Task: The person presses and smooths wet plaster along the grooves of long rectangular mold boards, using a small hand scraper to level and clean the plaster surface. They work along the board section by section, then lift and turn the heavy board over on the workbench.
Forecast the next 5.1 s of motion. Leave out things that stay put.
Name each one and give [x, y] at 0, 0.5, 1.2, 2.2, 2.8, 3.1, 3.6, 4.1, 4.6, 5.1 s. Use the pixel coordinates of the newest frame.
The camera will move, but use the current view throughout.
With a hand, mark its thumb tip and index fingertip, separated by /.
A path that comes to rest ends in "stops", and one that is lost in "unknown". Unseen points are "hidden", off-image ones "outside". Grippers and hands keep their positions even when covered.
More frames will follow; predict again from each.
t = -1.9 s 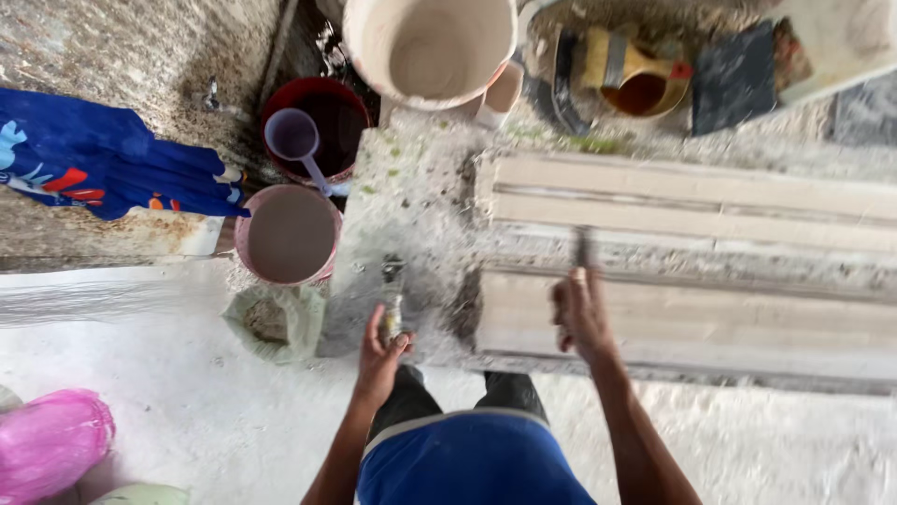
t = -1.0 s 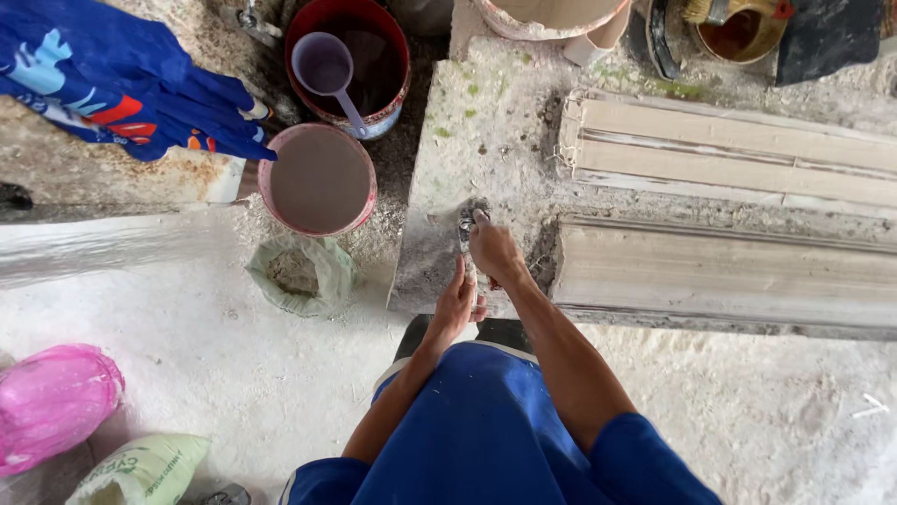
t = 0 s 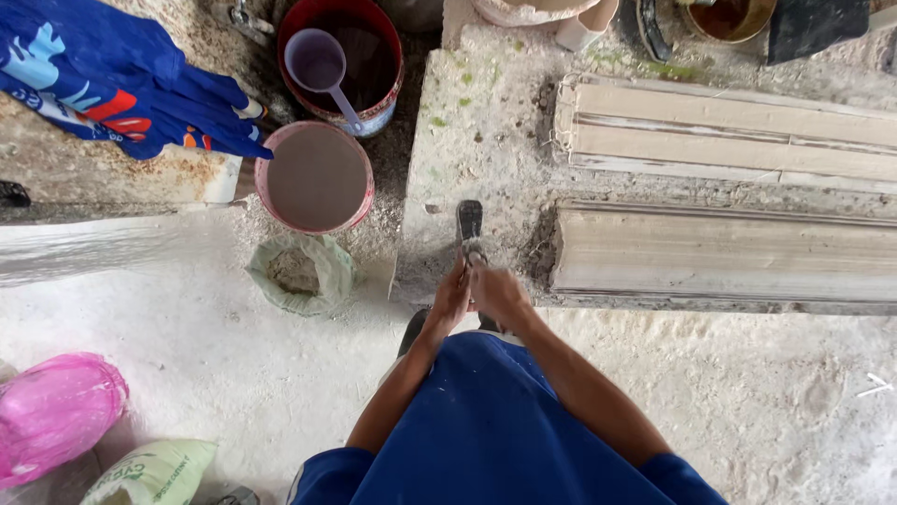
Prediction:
putty knife with plaster-crusted handle: [469, 234] [468, 231] [469, 256] [474, 268] [474, 283] [480, 302] [475, 273] [456, 289] [445, 274] [437, 271]
scraper with red-tipped wooden handle: [479, 267] [475, 259] [497, 246] [487, 297] [485, 260] [478, 259] [491, 284] [497, 274] [480, 296] [475, 282]
left hand: [476, 262]/[468, 239] [476, 262]/[461, 237] [478, 285]/[456, 258] [487, 297]/[488, 293] [488, 289]/[493, 302] [481, 286]/[495, 303] [485, 285]/[492, 301] [440, 288]/[421, 289] [432, 259]/[405, 250] [428, 258]/[403, 250]
right hand: [470, 262]/[476, 249] [465, 255]/[469, 235] [491, 231]/[494, 217] [473, 276]/[479, 259] [468, 267]/[473, 257] [468, 270]/[471, 254] [479, 271]/[483, 256] [498, 281]/[489, 258] [480, 308]/[462, 284] [480, 298]/[463, 272]

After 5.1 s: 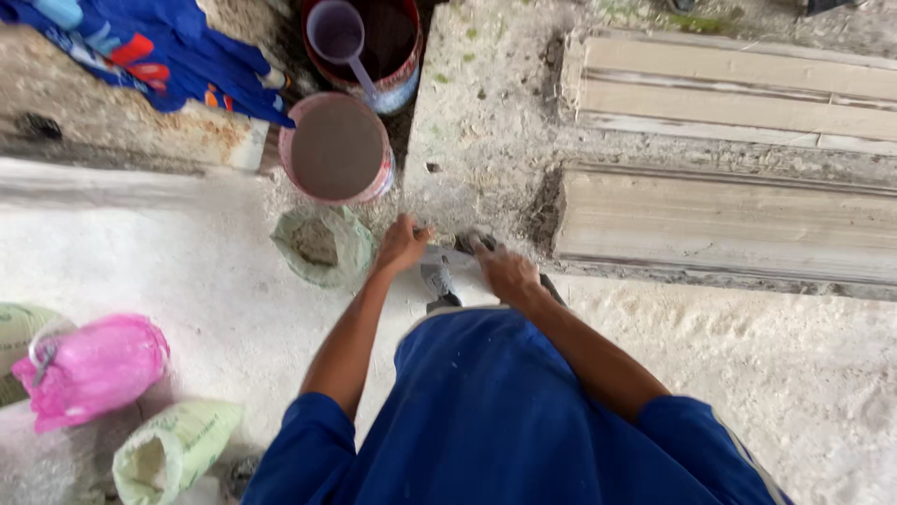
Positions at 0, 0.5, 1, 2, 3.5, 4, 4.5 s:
putty knife with plaster-crusted handle: [446, 238] [461, 258] [513, 176] [603, 175] [581, 274] [536, 264] [617, 271]
scraper with red-tipped wooden handle: [486, 254] [499, 241] [643, 201] outside stops
left hand: [437, 224]/[413, 217] [446, 256]/[426, 267] [513, 212]/[502, 217] [616, 212]/[600, 205] [515, 268]/[517, 245] [500, 259]/[502, 238] [535, 236]/[532, 198]
right hand: [487, 266]/[471, 240] [501, 242]/[504, 243] [653, 206]/[643, 205] [787, 107]/[761, 103] [587, 286]/[566, 263] [557, 276]/[539, 259] [619, 275]/[617, 276]

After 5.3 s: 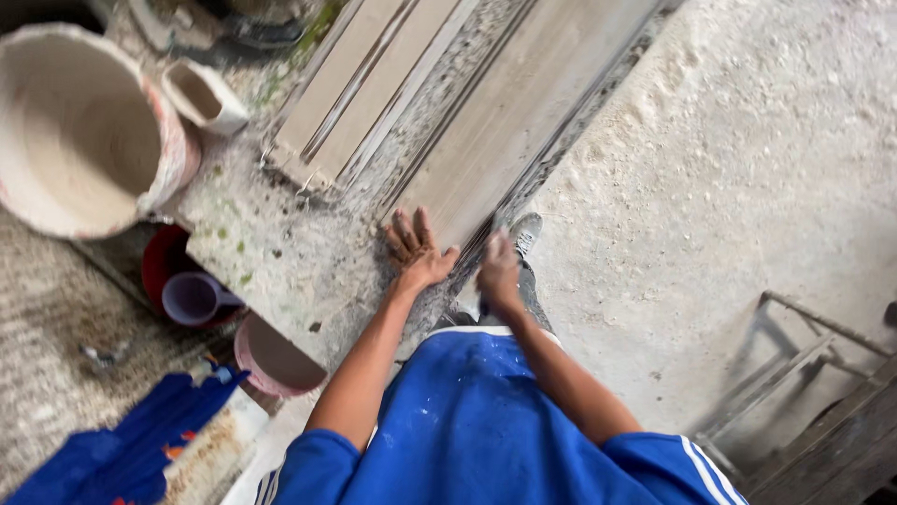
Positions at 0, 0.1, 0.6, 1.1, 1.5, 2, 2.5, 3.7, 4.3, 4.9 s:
putty knife with plaster-crusted handle: [495, 260] [498, 244] [508, 247] [511, 241] [617, 106] [625, 102] [615, 106] outside outside outside
left hand: [459, 249]/[418, 205] [458, 248]/[416, 205] [499, 169]/[474, 112] [507, 170]/[483, 122] [504, 169]/[478, 121] [594, 59]/[580, 7] [580, 73]/[566, 23] outside outside outside
right hand: [500, 230]/[506, 222] [502, 225]/[506, 223] [525, 195]/[513, 205] [530, 200]/[519, 207] [615, 80]/[598, 100] [627, 76]/[617, 92] [624, 67]/[613, 79] outside outside outside

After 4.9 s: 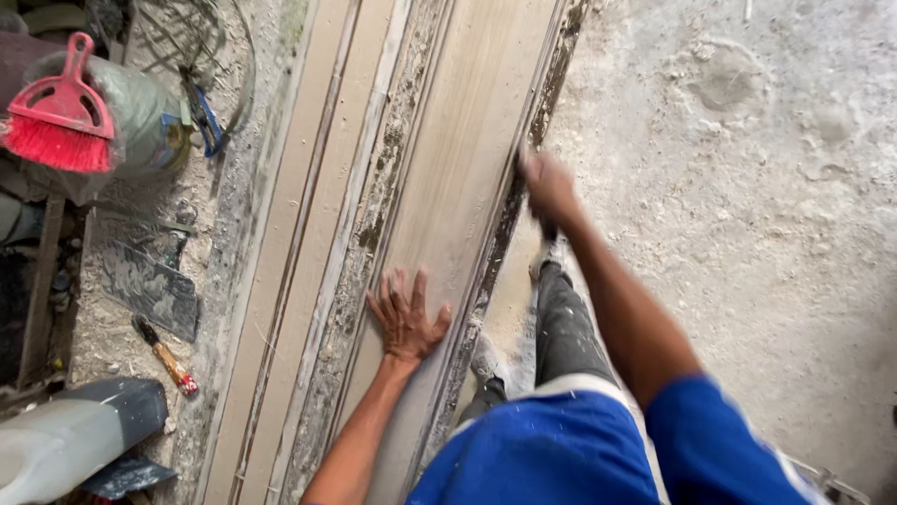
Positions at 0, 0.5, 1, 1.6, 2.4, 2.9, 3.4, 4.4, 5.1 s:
putty knife with plaster-crusted handle: [537, 196] [535, 190] [572, 57] outside outside outside outside outside outside
left hand: [448, 300]/[421, 261] [518, 44]/[478, 4] [509, 67]/[475, 37] [510, 48]/[472, 20] outside outside outside outside outside
right hand: [520, 152]/[524, 173] [528, 131]/[525, 126] [558, 26]/outside outside outside outside outside outside outside

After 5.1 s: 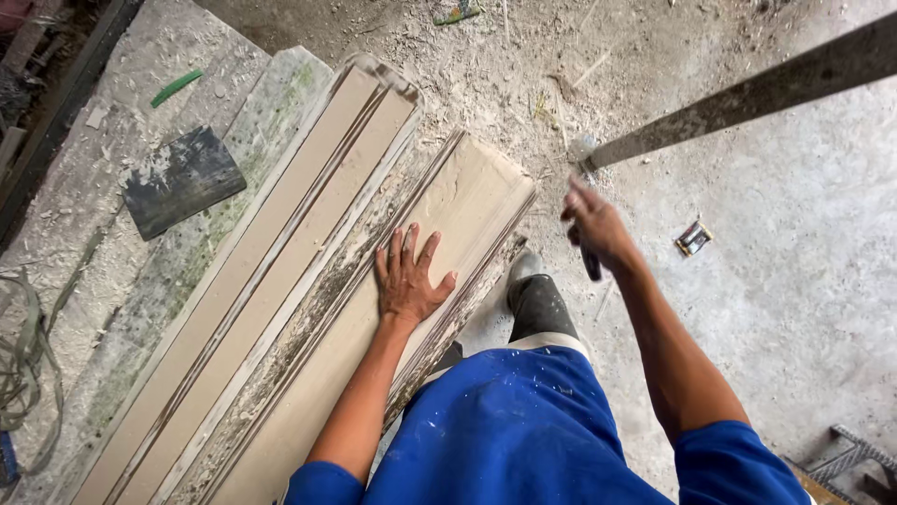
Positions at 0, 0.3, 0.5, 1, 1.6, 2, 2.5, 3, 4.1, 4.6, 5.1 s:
putty knife with plaster-crusted handle: [586, 231] [542, 211] [538, 220] [530, 208] [528, 205] [526, 202] [531, 200] [514, 197] [475, 168] [485, 147] [536, 201]
left hand: [454, 275]/[436, 230] [501, 203]/[453, 160] [503, 207]/[453, 166] [520, 205]/[445, 175] [526, 205]/[447, 173] [525, 203]/[449, 175] [526, 203]/[454, 181] [509, 233]/[450, 187] [497, 233]/[442, 182] [492, 237]/[440, 185] [496, 241]/[440, 191]
right hand: [573, 195]/[570, 179] [547, 213]/[541, 205] [538, 224]/[534, 214] [530, 215]/[524, 202] [526, 210]/[522, 198] [527, 210]/[525, 202] [532, 204]/[527, 198] [512, 188]/[505, 190] [473, 162]/[471, 168] [452, 114]/[452, 140] [516, 193]/[521, 188]

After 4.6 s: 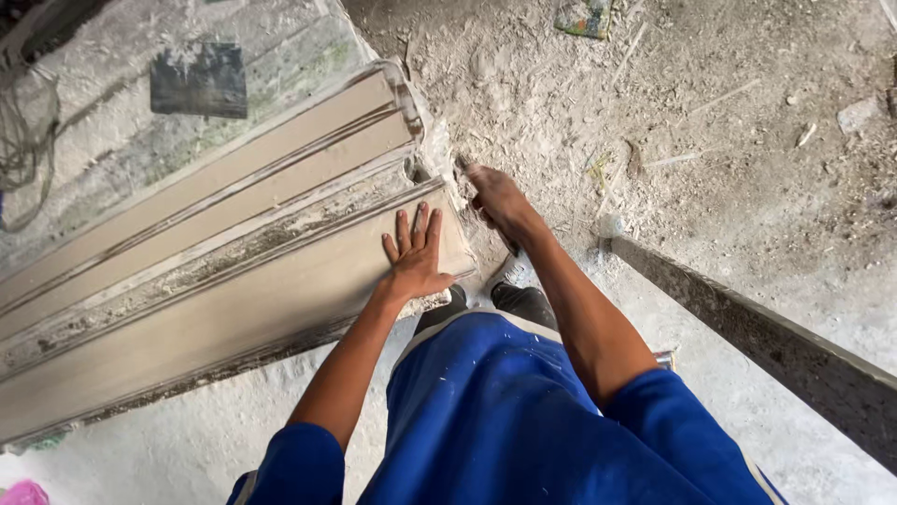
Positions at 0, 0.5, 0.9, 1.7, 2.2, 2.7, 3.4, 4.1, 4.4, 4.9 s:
putty knife with plaster-crusted handle: [488, 208] [506, 279] [506, 286] [480, 258] [469, 207] [440, 191] [495, 163] [231, 225] [386, 145] [157, 239]
left hand: [450, 283]/[435, 211] [450, 291]/[431, 217] [450, 291]/[431, 218] [454, 289]/[432, 213] [464, 273]/[441, 201] [327, 248]/[300, 234] [329, 250]/[306, 235] [283, 281]/[219, 301] [271, 281]/[214, 294] [270, 261]/[224, 270]
right hand: [471, 164]/[466, 181] [493, 261]/[502, 258] [493, 274]/[500, 270] [473, 241]/[474, 234] [463, 192]/[473, 202] [419, 192]/[404, 167] [495, 172]/[478, 153] [245, 241]/[227, 242] [386, 155]/[349, 172] [163, 250]/[146, 262]

